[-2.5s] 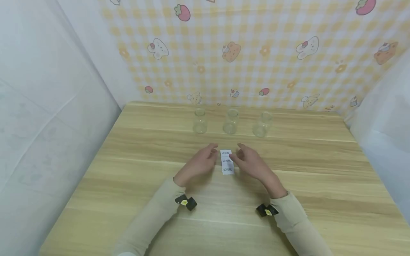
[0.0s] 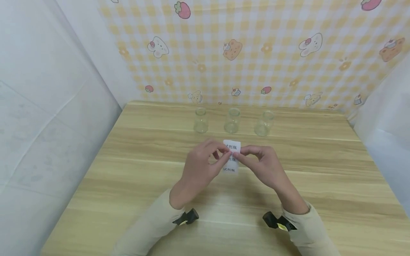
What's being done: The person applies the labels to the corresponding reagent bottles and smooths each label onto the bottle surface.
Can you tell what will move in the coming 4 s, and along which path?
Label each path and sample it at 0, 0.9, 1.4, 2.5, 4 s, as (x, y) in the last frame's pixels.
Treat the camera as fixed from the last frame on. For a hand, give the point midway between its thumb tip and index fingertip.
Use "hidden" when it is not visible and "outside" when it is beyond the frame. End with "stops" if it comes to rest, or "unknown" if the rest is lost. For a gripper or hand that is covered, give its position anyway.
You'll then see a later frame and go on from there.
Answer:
white label backing strip: (231, 159) (232, 160) (233, 160) (235, 160) (224, 183)
small white printed label: (231, 159) (233, 160) (233, 161) (234, 161) (224, 182)

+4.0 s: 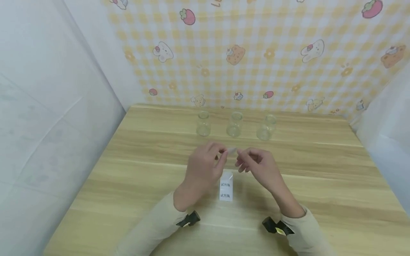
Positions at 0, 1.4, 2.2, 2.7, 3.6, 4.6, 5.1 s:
small white printed label: (231, 151) (231, 151) (207, 131) (202, 128) stops
left hand: (225, 154) (224, 152) (201, 132) stops
right hand: (235, 158) (233, 153) (209, 132) (205, 130) stops

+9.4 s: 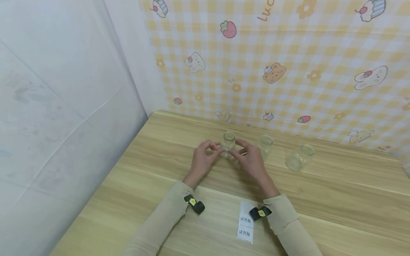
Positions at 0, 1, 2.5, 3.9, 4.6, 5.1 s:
left hand: (219, 151) (218, 150) (219, 152) (211, 157) (238, 194) (247, 193)
right hand: (230, 146) (231, 146) (231, 146) (237, 157) (257, 190) (257, 204)

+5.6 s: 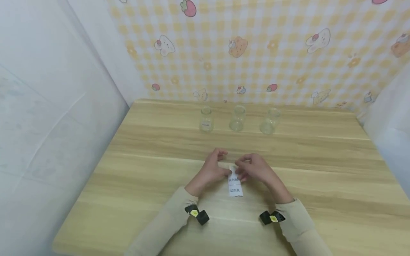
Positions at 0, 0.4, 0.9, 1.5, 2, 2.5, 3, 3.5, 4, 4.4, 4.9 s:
white label backing strip: (234, 181) (235, 182) (237, 180) (239, 187) (233, 158) (244, 149) (242, 148) (245, 151) (245, 150) (248, 153) (248, 148)
small white printed label: (234, 180) (235, 181) (237, 179) (238, 185) (232, 157) (244, 148) (243, 147) (244, 149) stops
left hand: (227, 164) (231, 172) (228, 160) (235, 169) (230, 143) (236, 143) (238, 149) (240, 154) (244, 158) stops
right hand: (234, 165) (235, 168) (238, 167) (237, 173) (236, 162) (247, 158) (248, 159) (250, 159) (248, 160) (248, 161) (248, 157)

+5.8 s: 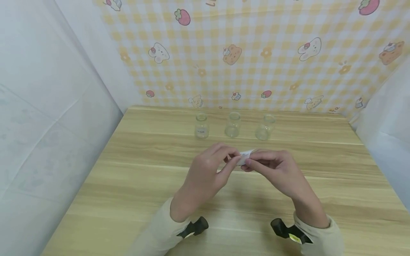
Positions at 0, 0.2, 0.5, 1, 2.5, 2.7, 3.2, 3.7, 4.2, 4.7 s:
white label backing strip: (244, 159) (244, 158) (243, 158) (241, 156) (230, 157) (220, 167) (218, 183) stops
small white printed label: (243, 156) (243, 157) (242, 157) (238, 154) (226, 143) (225, 144) (225, 144) (234, 151) (239, 152) (239, 150)
left hand: (237, 159) (237, 158) (235, 157) (230, 153) (218, 145) (217, 144) (218, 145) (228, 152) (236, 160) (230, 151)
right hand: (244, 163) (244, 164) (244, 163) (244, 163) (233, 169) (223, 174) (223, 185) (240, 154) (240, 154) (245, 151)

